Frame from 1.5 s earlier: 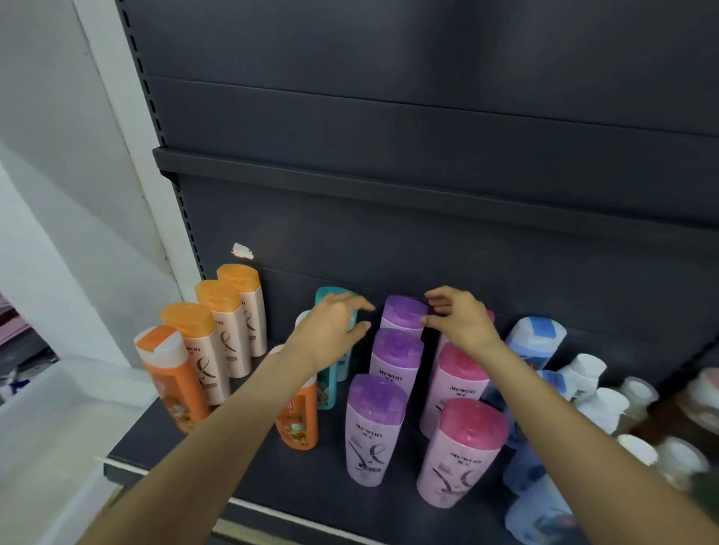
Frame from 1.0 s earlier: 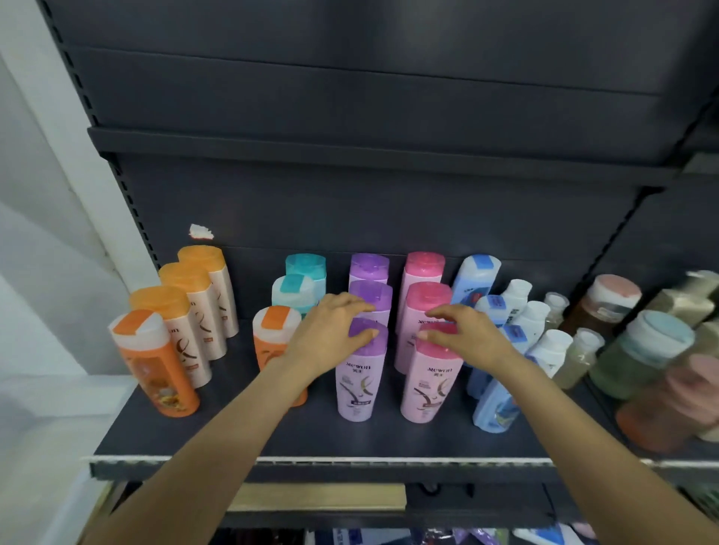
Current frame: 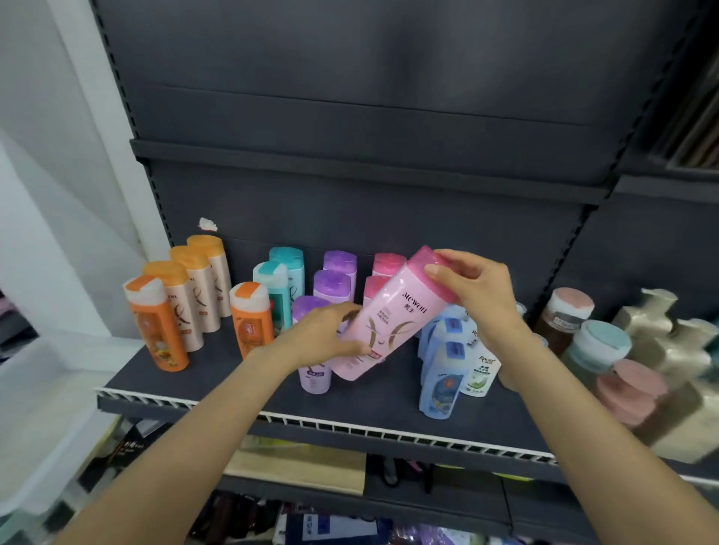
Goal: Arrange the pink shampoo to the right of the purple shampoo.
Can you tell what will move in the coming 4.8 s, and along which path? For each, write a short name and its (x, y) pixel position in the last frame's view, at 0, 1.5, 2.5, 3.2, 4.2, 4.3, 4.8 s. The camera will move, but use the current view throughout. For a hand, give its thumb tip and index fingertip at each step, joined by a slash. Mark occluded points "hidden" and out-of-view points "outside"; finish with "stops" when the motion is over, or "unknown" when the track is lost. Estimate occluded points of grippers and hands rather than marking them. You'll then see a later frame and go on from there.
pink shampoo bottle: (393, 315) (359, 269) (354, 258) (381, 284) (375, 355) stops
left hand: (369, 347)/(366, 309) (316, 279)/(324, 226) (283, 246)/(284, 253) (330, 300)/(328, 303) (328, 307)/(329, 291) (328, 308)/(328, 291) (331, 286)/(331, 266)
right hand: (424, 268)/(430, 250) (397, 293)/(394, 277) (410, 255)/(415, 246) (397, 239)/(413, 227) (366, 330)/(379, 311) (367, 330)/(378, 312) (381, 288)/(389, 278)

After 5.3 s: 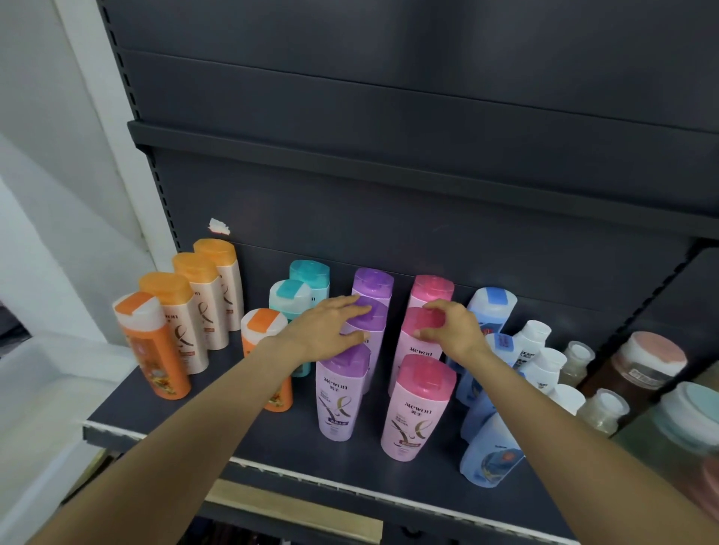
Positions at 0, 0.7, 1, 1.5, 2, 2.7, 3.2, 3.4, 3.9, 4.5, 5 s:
pink shampoo bottle: (416, 342) (612, 328) hidden (711, 475) (647, 435) (596, 396) (527, 365) (490, 358) (421, 349) (455, 314) (431, 338)
left hand: (367, 331)/(370, 299) (404, 287)/(411, 259) (436, 315)/(434, 261) (390, 331)/(405, 274) (379, 280)/(365, 245) (412, 302)/(434, 235) (357, 240)/(338, 230) (333, 247)/(326, 263) (348, 289)/(337, 307) (376, 307)/(374, 281) (372, 310)/(373, 295)
right hand: (416, 334)/(425, 306) (480, 247)/(496, 212) (531, 230)/(553, 192) (524, 278)/(521, 277) (531, 297)/(521, 287) (485, 353)/(480, 311) (481, 335)/(491, 308) (492, 312)/(503, 290) (491, 261)/(511, 242) (439, 280)/(467, 247) (413, 330)/(431, 298)

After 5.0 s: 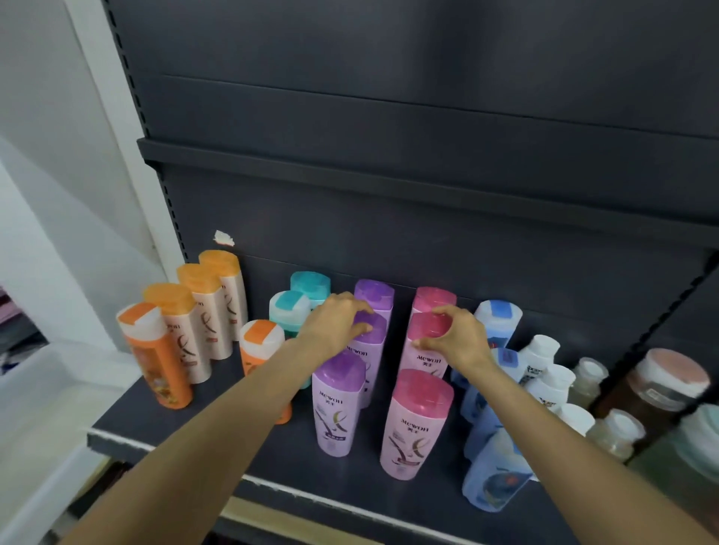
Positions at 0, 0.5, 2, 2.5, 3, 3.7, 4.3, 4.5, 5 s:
pink shampoo bottle: (433, 302) (433, 302) (467, 263) (467, 229) (458, 242) (436, 227) (412, 235) (412, 234) (424, 245)
left hand: (369, 323)/(372, 308) (374, 316)/(369, 304) (429, 266)/(424, 232) (438, 257)/(432, 219) (417, 258)/(404, 198) (386, 247)/(378, 177) (357, 230)/(338, 199) (351, 227)/(346, 225) (366, 236)/(366, 259)
right hand: (412, 344)/(431, 310) (411, 356)/(424, 325) (474, 228)/(490, 196) (532, 184)/(533, 164) (526, 222)/(522, 219) (485, 264)/(481, 244) (482, 249)/(474, 245) (467, 253)/(466, 231) (473, 229)/(482, 219)

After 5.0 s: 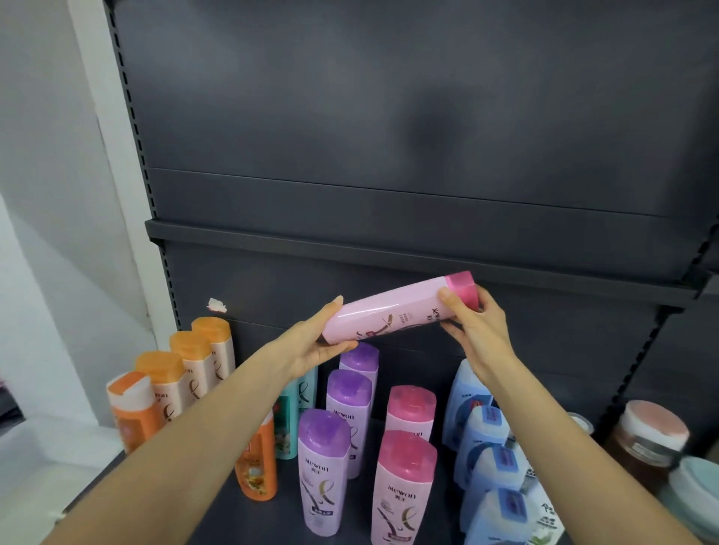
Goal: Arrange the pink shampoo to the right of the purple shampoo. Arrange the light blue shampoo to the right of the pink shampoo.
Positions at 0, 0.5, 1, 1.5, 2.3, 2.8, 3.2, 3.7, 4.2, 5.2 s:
pink shampoo bottle: (399, 308) (405, 307) (420, 331) (406, 372) (415, 370) stops
light blue shampoo bottle: (501, 523) (501, 523) (501, 523) (501, 523) (501, 523) (501, 523) (505, 541) outside outside outside
left hand: (346, 301)/(348, 322) (361, 318)/(364, 342) (368, 360)/(367, 336) (367, 367)/(371, 346) (393, 377)/(394, 356) (428, 470)/(436, 428) (418, 484)/(430, 430) outside outside outside
right hand: (440, 292)/(449, 283) (444, 286)/(453, 267) (424, 308)/(438, 280) (406, 364)/(410, 344) (426, 375)/(431, 350) (483, 506)/(490, 466) (509, 510)/(511, 473) (643, 504)/(629, 481) outside/(621, 544) outside/(566, 541)

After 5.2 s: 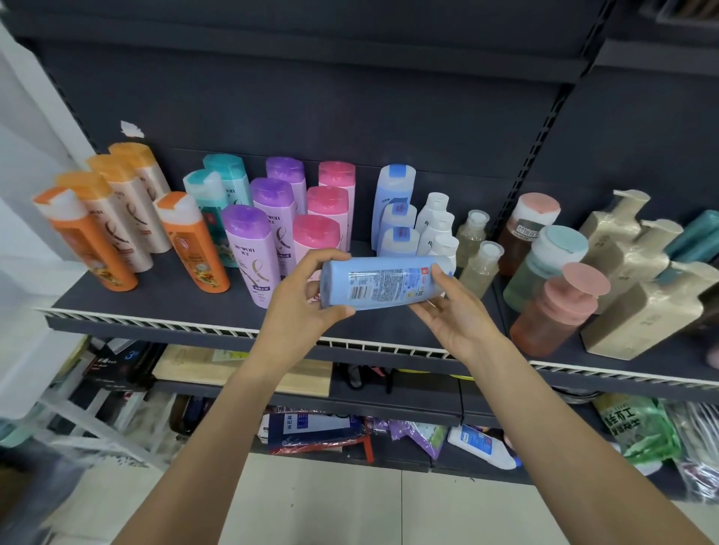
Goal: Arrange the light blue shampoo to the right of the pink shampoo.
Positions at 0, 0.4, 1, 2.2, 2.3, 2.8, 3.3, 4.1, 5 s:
light blue shampoo bottle: (398, 245) (398, 245) (398, 245) (398, 245) (398, 245) (391, 234) (412, 183) (390, 212) (368, 222)
left hand: (356, 312)/(351, 262) (343, 282)/(338, 272) (344, 279)/(348, 296) (326, 248)/(327, 221) (325, 242)/(326, 217) (327, 240)/(329, 213) (375, 223)/(360, 177) (351, 223)/(333, 183) (310, 212)/(301, 190)
right hand: (428, 268)/(421, 265) (428, 267)/(429, 250) (429, 249)/(436, 236) (398, 231)/(406, 218) (400, 233)/(405, 209) (396, 214)/(403, 198) (456, 149)/(460, 130) (450, 207)/(451, 198) (421, 225)/(424, 203)

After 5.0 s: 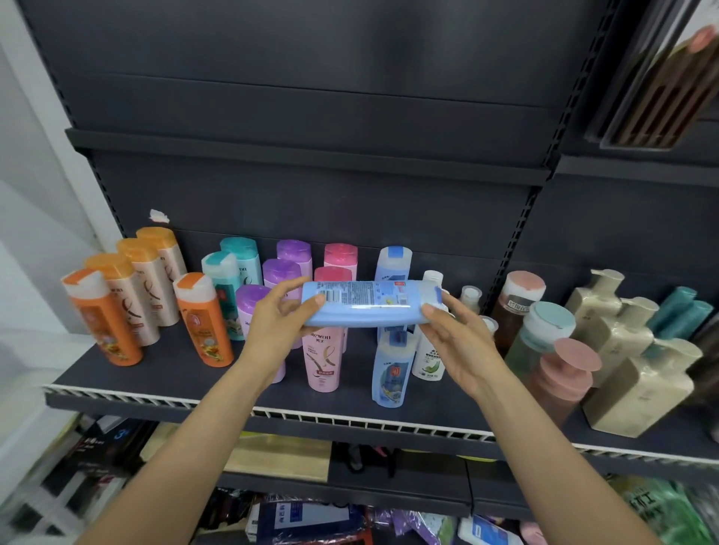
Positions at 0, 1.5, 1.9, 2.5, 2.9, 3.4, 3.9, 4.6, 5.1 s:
light blue shampoo bottle: (373, 303) (400, 275) (388, 316) (387, 327) (394, 325) stops
light blue shampoo bottle: (389, 297) (389, 297) (389, 297) (389, 297) (389, 297) (386, 264) (417, 207) (418, 204) (402, 200)
left hand: (322, 296)/(314, 276) (337, 300)/(339, 281) (340, 306)/(338, 293) (341, 305)/(337, 292) (338, 284)/(336, 266) (343, 291)/(340, 270) (376, 260)/(359, 240) (359, 250)/(352, 232) (357, 274)/(362, 226)
right hand: (421, 307)/(423, 287) (411, 256)/(426, 245) (389, 306)/(392, 290) (389, 321)/(393, 311) (398, 286)/(400, 271) (394, 279)/(397, 268) (451, 218)/(453, 206) (447, 231)/(442, 230) (425, 251)/(417, 246)

